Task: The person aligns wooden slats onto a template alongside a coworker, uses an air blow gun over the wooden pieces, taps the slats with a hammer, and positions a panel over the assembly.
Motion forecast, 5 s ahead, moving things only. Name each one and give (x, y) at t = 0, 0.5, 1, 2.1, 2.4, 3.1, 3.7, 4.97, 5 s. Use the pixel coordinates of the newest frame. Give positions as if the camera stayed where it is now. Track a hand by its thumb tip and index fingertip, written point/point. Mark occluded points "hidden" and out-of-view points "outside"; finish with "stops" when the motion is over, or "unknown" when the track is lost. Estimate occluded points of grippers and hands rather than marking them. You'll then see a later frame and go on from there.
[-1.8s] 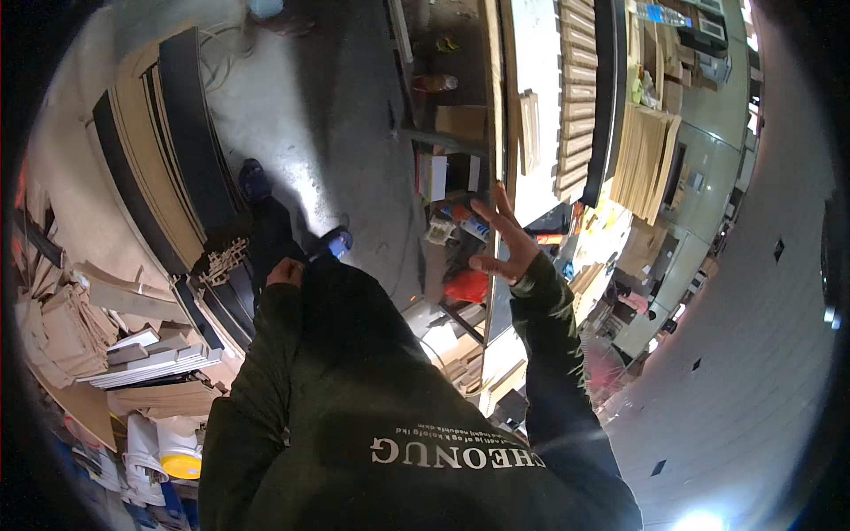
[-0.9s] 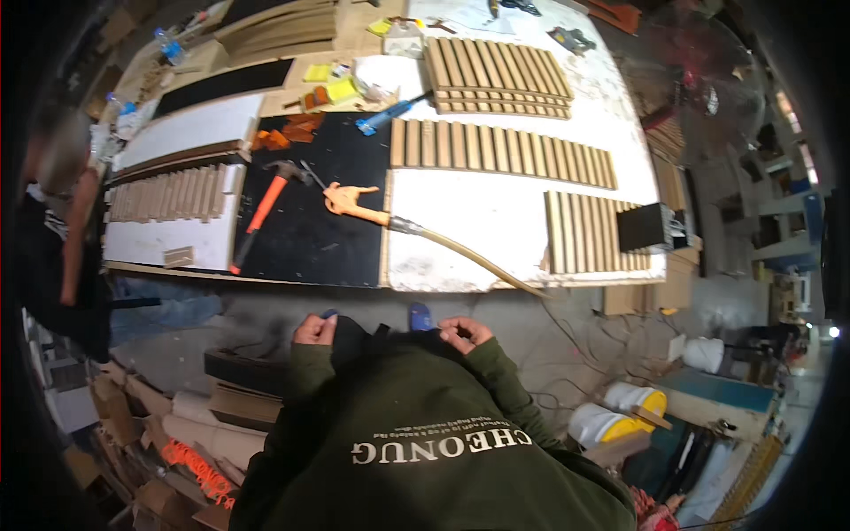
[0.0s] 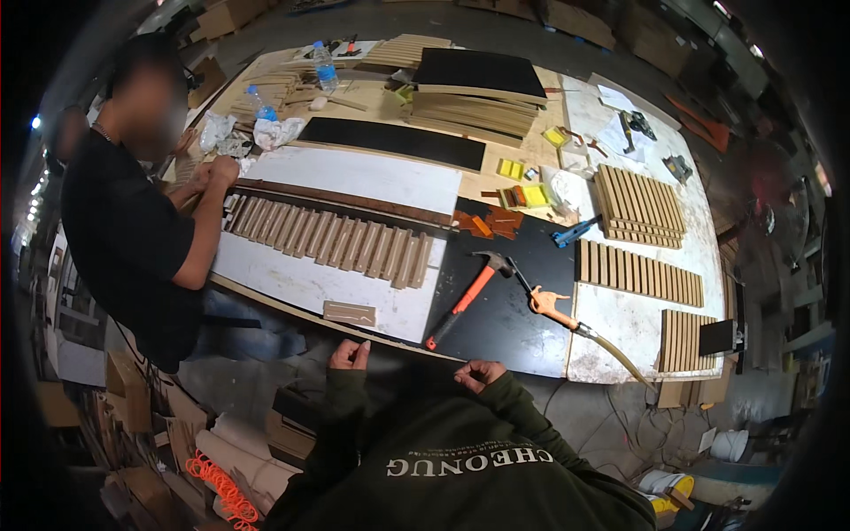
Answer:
short wooden slat with glue line: (348, 319) (348, 319) (348, 319) (348, 319) (348, 319) (348, 319) (369, 315) (385, 311) (387, 311)
left hand: (368, 344)/(362, 355) (370, 333)/(363, 339) (329, 340)/(320, 338) (334, 343)/(301, 319) (341, 334)/(308, 305) (339, 337)/(323, 324) (362, 331)/(350, 321) (370, 338)/(362, 330) (373, 339)/(365, 332)
right hand: (458, 377)/(458, 375) (466, 335)/(465, 328) (482, 313)/(482, 312) (482, 308)/(482, 308) (482, 307)/(481, 308) (478, 307)/(476, 303) (484, 294)/(482, 293) (488, 294)/(489, 286) (492, 297)/(493, 289)

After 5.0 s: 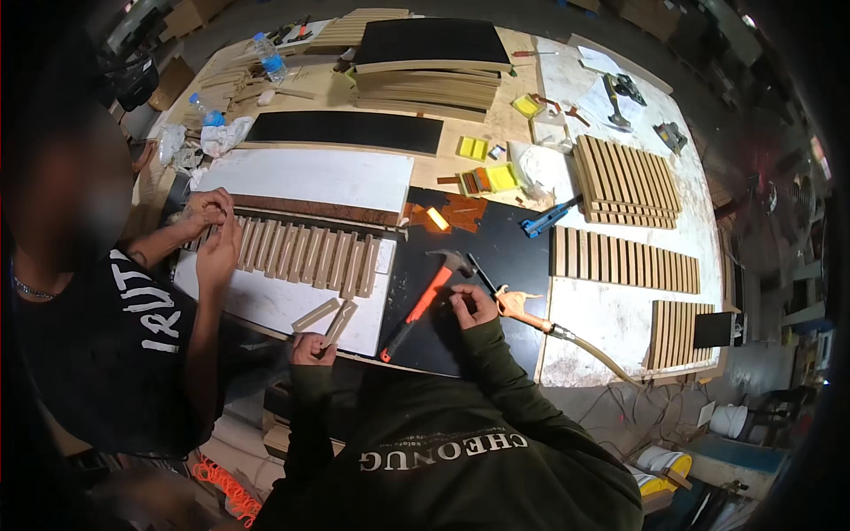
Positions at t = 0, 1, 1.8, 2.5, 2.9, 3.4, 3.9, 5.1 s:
short wooden slat with glue line: (339, 323) (344, 421) (359, 421) (361, 423) (370, 419) (362, 401) (359, 407) (359, 420)
left hand: (333, 348)/(323, 341) (349, 436)/(341, 438) (360, 435)/(354, 432) (361, 436)/(353, 432) (373, 433)/(371, 427) (371, 410)/(371, 404) (370, 412)/(365, 407) (363, 433)/(352, 430)
right hand: (453, 299)/(454, 289) (460, 312)/(461, 305) (459, 309)/(460, 305) (458, 308)/(461, 306) (463, 305)/(464, 303) (466, 276)/(470, 276) (466, 267)/(468, 267) (458, 308)/(461, 305)

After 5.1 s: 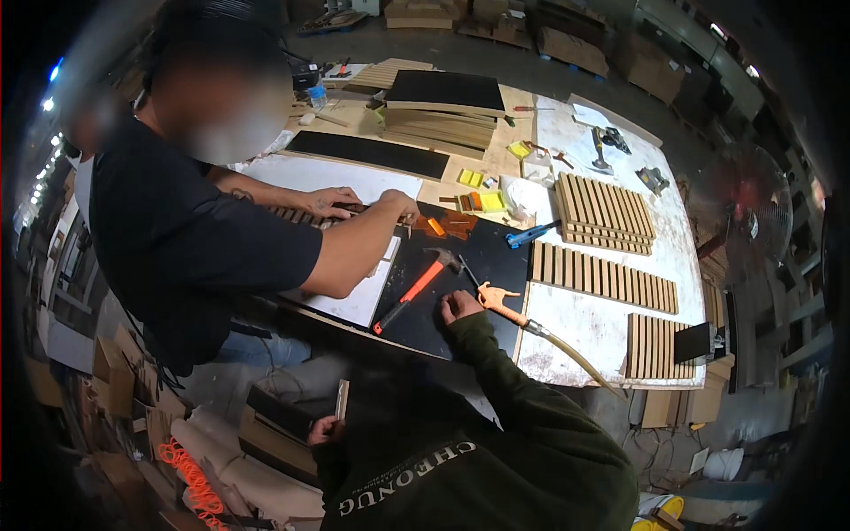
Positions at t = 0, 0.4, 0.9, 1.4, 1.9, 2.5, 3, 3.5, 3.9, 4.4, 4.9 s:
short wooden slat with glue line: (341, 402) (342, 403) (344, 402) (341, 407) (342, 402) (344, 383) (339, 335) (320, 318) (309, 327) (300, 324) (293, 322)
left hand: (342, 423)/(332, 419) (342, 422)/(334, 418) (345, 422)/(336, 418) (340, 426)/(331, 423) (342, 420)/(333, 420) (345, 402)/(337, 403) (332, 357)/(324, 353) (308, 339)/(302, 333) (297, 344)/(290, 336) (287, 340)/(282, 333) (282, 341)/(275, 334)
right hand: (446, 302)/(449, 302) (445, 302)/(449, 300) (409, 301)/(412, 294) (373, 277)/(386, 274) (373, 278)/(386, 275) (363, 284)/(388, 268) (364, 276)/(388, 272) (370, 282)/(396, 256) (364, 276)/(389, 239) (359, 276)/(376, 234) (353, 271)/(362, 230)

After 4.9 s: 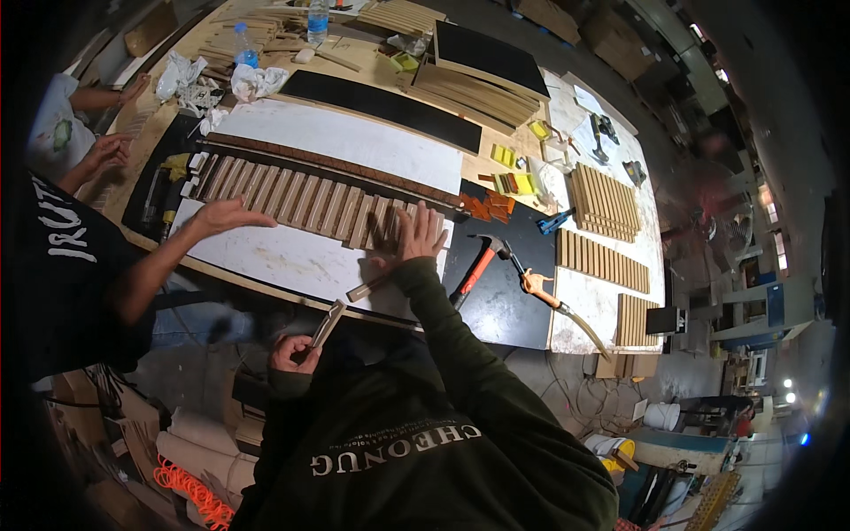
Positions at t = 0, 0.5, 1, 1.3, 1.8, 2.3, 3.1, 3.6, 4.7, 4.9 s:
short wooden slat with glue line: (327, 324) (313, 319) (307, 321) (301, 319) (292, 306) (252, 257) (216, 194) (214, 183) (203, 201) (206, 199)
short wooden slat with glue line: (371, 285) (373, 285) (373, 285) (373, 285) (373, 285) (373, 285) (373, 285) (373, 285) (434, 235) (440, 236)
left hand: (317, 350)/(307, 343) (304, 347)/(294, 340) (300, 348)/(290, 341) (295, 346)/(285, 340) (288, 333)/(279, 328) (250, 286)/(242, 283) (208, 218)/(205, 209) (218, 210)/(213, 192) (198, 221)/(193, 208) (200, 219)/(198, 207)
right hand: (387, 253)/(402, 208) (368, 246)/(380, 200) (359, 229)/(365, 184) (357, 233)/(370, 181) (357, 242)/(364, 196) (450, 259)/(468, 240) (453, 264)/(468, 255) (457, 266)/(471, 258) (469, 262)/(482, 257) (471, 261)/(483, 256)

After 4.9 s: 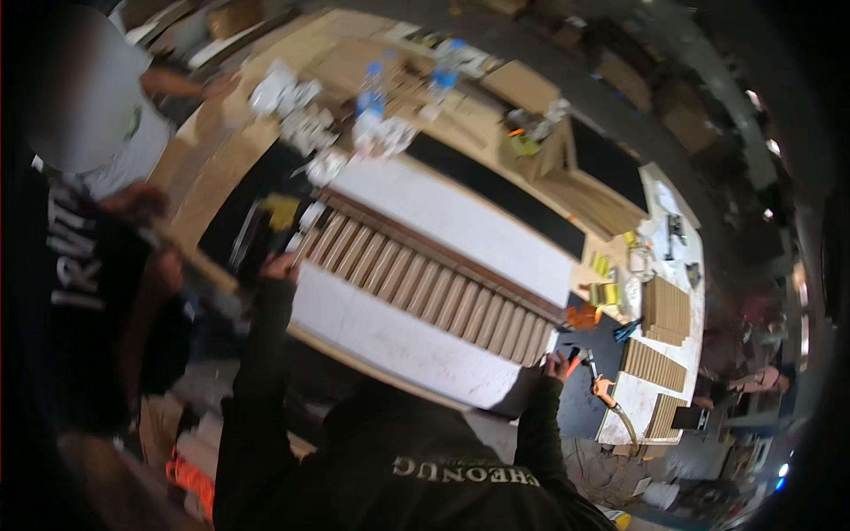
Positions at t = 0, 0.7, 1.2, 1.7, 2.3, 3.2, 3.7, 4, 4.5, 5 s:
short wooden slat with glue line: (305, 248) (309, 238) (315, 230) stops
left hand: (295, 267)/(294, 254) (293, 268)/(297, 238) (297, 261)/(294, 233) (302, 260)/(295, 233) (308, 264)/(296, 229) (288, 254)/(282, 224) (287, 255)/(282, 226) (283, 256)/(279, 227) (289, 257)/(283, 228) (292, 251)/(288, 218)
right hand: (548, 352)/(558, 348) (544, 353)/(553, 350) (546, 355)/(552, 354) (546, 355)/(552, 353) (544, 353)/(550, 351) (505, 364)/(543, 353) (491, 359)/(549, 352) (492, 356)/(548, 353) (465, 344)/(531, 332) (478, 344)/(538, 341)

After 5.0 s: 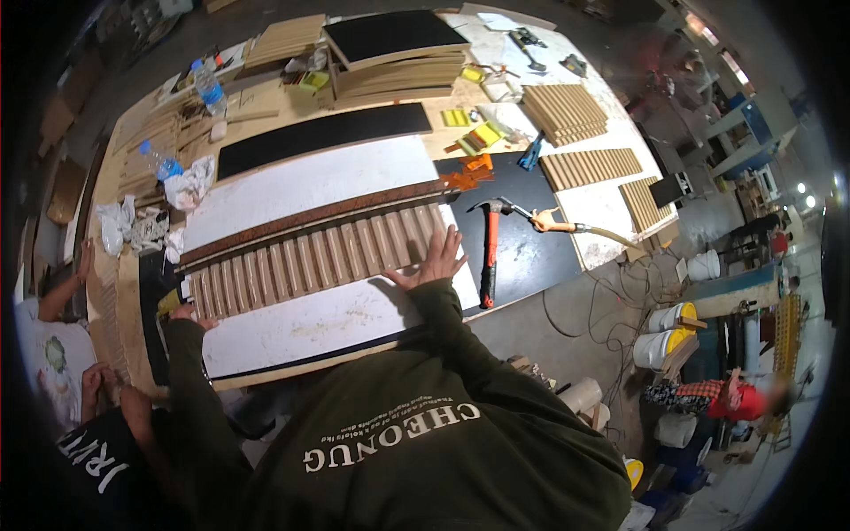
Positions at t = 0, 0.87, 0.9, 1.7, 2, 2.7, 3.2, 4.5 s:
left hand: (211, 325)/(190, 304) (322, 238)/(323, 222) (320, 237)/(321, 222) (312, 251)/(317, 231) (308, 256)/(314, 236) (346, 248)/(337, 227) (424, 291)/(411, 296) (534, 327)/(528, 333)
right hand: (391, 273)/(438, 228) (441, 268)/(454, 221) (441, 269)/(453, 222) (457, 298)/(458, 251) (454, 294)/(456, 254) (416, 272)/(435, 226) (406, 245)/(411, 226) (547, 365)/(546, 358)

